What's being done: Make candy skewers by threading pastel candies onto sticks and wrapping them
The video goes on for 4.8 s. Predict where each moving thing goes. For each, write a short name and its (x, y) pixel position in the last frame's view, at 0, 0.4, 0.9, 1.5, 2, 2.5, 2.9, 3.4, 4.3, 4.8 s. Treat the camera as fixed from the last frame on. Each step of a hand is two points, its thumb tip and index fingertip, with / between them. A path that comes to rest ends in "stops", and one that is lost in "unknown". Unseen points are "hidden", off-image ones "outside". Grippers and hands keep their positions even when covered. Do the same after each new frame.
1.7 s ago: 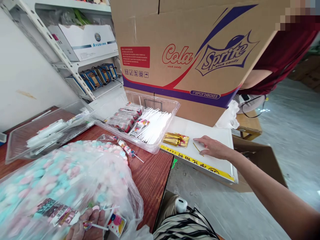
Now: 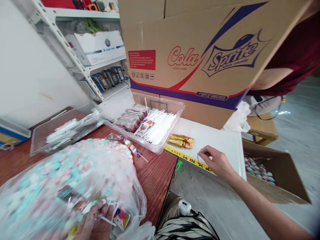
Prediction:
gold twist tie: (198, 157) (130, 188) (116, 193) (100, 199) (89, 200) (91, 203) (93, 201) hidden hidden hidden
wrapped candy skewer: (82, 204) (116, 185) (82, 210) (87, 200) (98, 187) (92, 187) (93, 185) (90, 230) (104, 234) hidden
left hand: (98, 207)/(100, 204) (122, 200)/(127, 194) (88, 222)/(98, 217) (90, 206)/(97, 203) (90, 208)/(93, 202) (89, 203)/(96, 201) (94, 203)/(97, 199) (78, 219)/(90, 209) outside/(106, 210) unknown
right hand: (199, 152)/(199, 155) (139, 180)/(130, 186) (110, 198)/(110, 198) (105, 205)/(112, 208) (96, 202)/(106, 208) (92, 203)/(101, 200) (95, 201)/(101, 205) (90, 205)/(101, 204) unknown

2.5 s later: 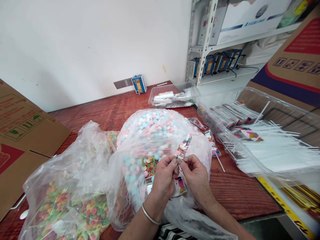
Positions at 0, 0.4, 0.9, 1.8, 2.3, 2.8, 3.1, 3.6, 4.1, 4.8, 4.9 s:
wrapped candy skewer: (182, 149) (185, 149) (178, 176) (197, 193) outside hidden hidden hidden hidden hidden hidden
printed clear candy wrapper: (178, 186) (178, 186) (178, 186) (178, 186) (178, 186) (165, 190) (172, 178) (169, 180) (169, 170) (161, 167) (161, 167)
left hand: (179, 158)/(179, 160) (181, 161)/(182, 160) (175, 163)/(183, 164) (190, 190)/(202, 179) outside (116, 202)/(116, 192) (166, 181)/(166, 180) (165, 182)/(166, 182) (162, 179)/(164, 176) (167, 162)/(166, 165) (165, 161)/(163, 166)
right hand: (179, 159)/(181, 163) (182, 160)/(182, 166) (183, 161)/(186, 167) unknown

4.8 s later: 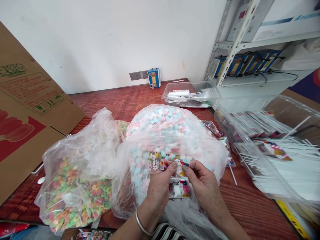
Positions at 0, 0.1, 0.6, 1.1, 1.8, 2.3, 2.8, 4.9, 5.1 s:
printed clear candy wrapper: (169, 165) (169, 165) (167, 165) (168, 167) (168, 169) (164, 164) (165, 166) (151, 165) (154, 164)
left hand: (177, 163)/(175, 165) (174, 161)/(171, 165) (167, 159)/(162, 164) (176, 166)/(175, 163) (175, 165)/(173, 166) (162, 159)/(160, 161) (164, 161)/(161, 161) (154, 161)/(150, 160) (156, 160)/(153, 160)
right hand: (182, 166)/(186, 174) (182, 165)/(188, 177) (186, 161)/(181, 165) (178, 168)/(181, 175) (179, 167)/(181, 177) (191, 162)/(185, 167) (180, 168)/(175, 171) (201, 190)/(205, 198) (200, 191)/(201, 199)

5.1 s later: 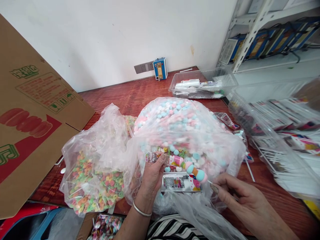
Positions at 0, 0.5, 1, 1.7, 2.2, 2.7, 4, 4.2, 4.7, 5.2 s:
printed clear candy wrapper: (163, 159) (160, 155) (159, 154) (159, 148) (160, 147) (162, 145) (163, 145) (164, 145) (167, 144) (160, 152)
pastel candy skewer: (189, 168) (184, 172) (177, 171) (178, 166) (176, 165) (178, 164) (176, 164) (178, 165) (183, 163) (178, 166)
left hand: (165, 154)/(162, 155) (166, 150)/(166, 150) (165, 148)/(165, 149) (162, 147)/(168, 148) (164, 148)/(166, 148) (167, 149)/(174, 153) (165, 148)/(174, 150) (170, 148)/(175, 152) (173, 149)/(180, 154) (167, 147)/(168, 145)
right hand: (212, 187)/(213, 194) (204, 187)/(201, 185) (193, 188)/(193, 196) (193, 176)/(192, 189) (191, 182)/(187, 177) (191, 177)/(188, 182) (189, 180)/(180, 181) (189, 178)/(185, 184) (193, 173)/(190, 180) (192, 173)/(190, 182)

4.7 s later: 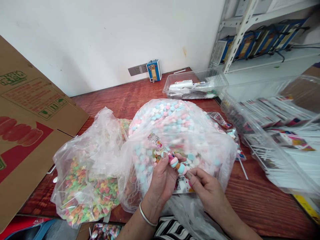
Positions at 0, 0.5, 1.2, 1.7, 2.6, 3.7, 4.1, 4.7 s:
printed clear candy wrapper: (161, 147) (154, 155) (155, 150) (156, 149) (154, 151) (157, 148) (161, 146) (157, 148)
left hand: (167, 152)/(173, 156) (161, 150)/(162, 148) (162, 150)/(167, 150) (162, 149)/(166, 151) (158, 147)/(163, 152) (162, 148)/(171, 155) (167, 150)/(176, 153) (159, 147)/(166, 148)
right hand: (187, 175)/(185, 182) (186, 175)/(184, 185) (189, 183)/(182, 176) (190, 181)/(187, 182) (188, 178)/(183, 185) (188, 180)/(184, 182) (188, 182)/(184, 183) (186, 180)/(181, 182)

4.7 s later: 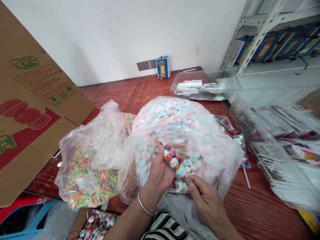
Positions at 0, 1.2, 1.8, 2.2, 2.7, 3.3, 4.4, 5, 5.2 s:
printed clear candy wrapper: (161, 146) (162, 146) (162, 148) (166, 142) (165, 145) (164, 144) (165, 143) (168, 137) (165, 138)
pastel candy skewer: (175, 165) (177, 165) (180, 165) (178, 164) (179, 164) (176, 165) (180, 163) (181, 161) (177, 161)
left hand: (163, 145)/(170, 147) (170, 148)/(173, 152) (169, 149)/(177, 152) (168, 146)/(172, 142) (166, 143)/(173, 146) (168, 145)/(172, 148) (167, 145)/(176, 152) (165, 143)/(176, 143) (168, 142)/(173, 143)
right hand: (187, 181)/(181, 182) (188, 181)/(184, 181) (193, 172)/(190, 181) (189, 172)/(185, 181) (190, 177)/(186, 180) (185, 179)/(180, 174) (191, 170)/(187, 178) (189, 171)/(186, 181) (187, 169)/(183, 177)

